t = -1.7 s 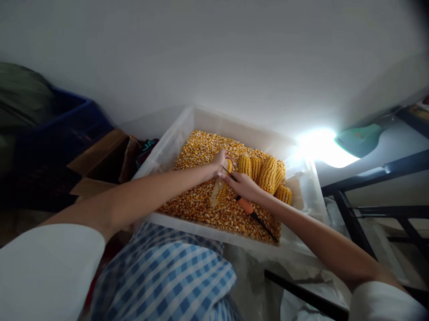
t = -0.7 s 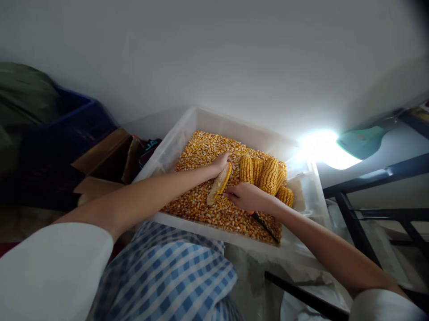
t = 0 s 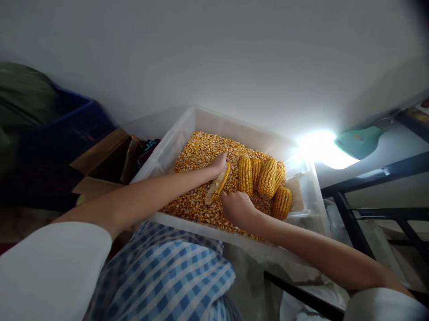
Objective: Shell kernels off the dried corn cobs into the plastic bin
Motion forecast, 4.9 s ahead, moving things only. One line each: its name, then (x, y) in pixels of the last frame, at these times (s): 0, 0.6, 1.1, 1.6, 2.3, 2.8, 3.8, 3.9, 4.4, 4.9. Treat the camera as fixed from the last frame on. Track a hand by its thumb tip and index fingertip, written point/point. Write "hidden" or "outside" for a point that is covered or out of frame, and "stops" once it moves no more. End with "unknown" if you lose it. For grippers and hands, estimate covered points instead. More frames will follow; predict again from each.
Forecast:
left hand: (228, 154)/(231, 164) (228, 154)/(232, 165) (228, 155)/(232, 166) (231, 156)/(232, 167) (235, 159)/(234, 169) (237, 163)/(233, 169) (239, 161)/(236, 170) stops
right hand: (227, 205)/(226, 202) (226, 203)/(224, 200) (225, 194)/(224, 194) (223, 195)/(226, 196) (221, 196)/(226, 199) stops

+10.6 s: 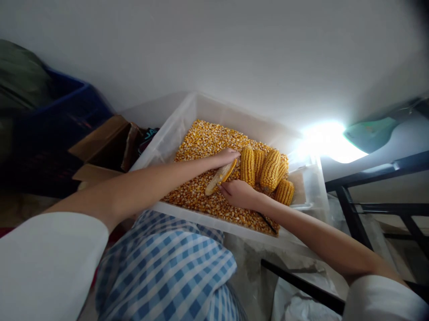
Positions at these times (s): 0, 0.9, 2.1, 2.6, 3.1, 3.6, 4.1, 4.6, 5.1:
right hand: (220, 189)/(227, 193) (225, 187)/(228, 189) (233, 182)/(236, 186) (235, 186)/(235, 185) (233, 190)/(231, 189) (234, 185)/(233, 185) (231, 180)/(229, 182) (230, 182)/(233, 184) (230, 182)/(233, 184)

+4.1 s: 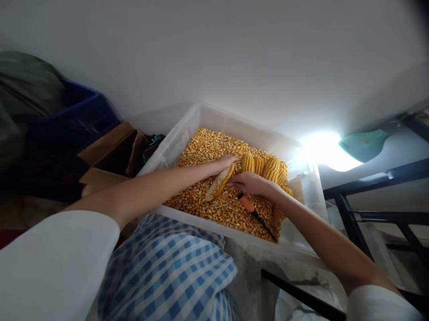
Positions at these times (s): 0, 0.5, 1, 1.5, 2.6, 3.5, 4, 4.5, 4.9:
right hand: (233, 186)/(230, 188) (232, 188)/(234, 190) (231, 188)/(234, 190) (231, 188)/(234, 191) (230, 191)/(231, 191) (226, 186)/(234, 191) (226, 179)/(231, 184) stops

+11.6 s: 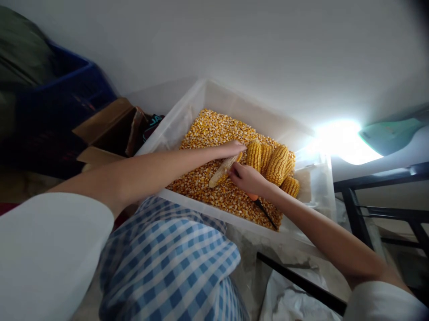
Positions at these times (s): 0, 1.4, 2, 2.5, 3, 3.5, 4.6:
right hand: (231, 174)/(234, 174) (231, 175)/(232, 175) (228, 174)/(232, 181) (233, 185)/(241, 191) (238, 176)/(241, 183) (236, 177)/(242, 185) (232, 176)/(237, 182)

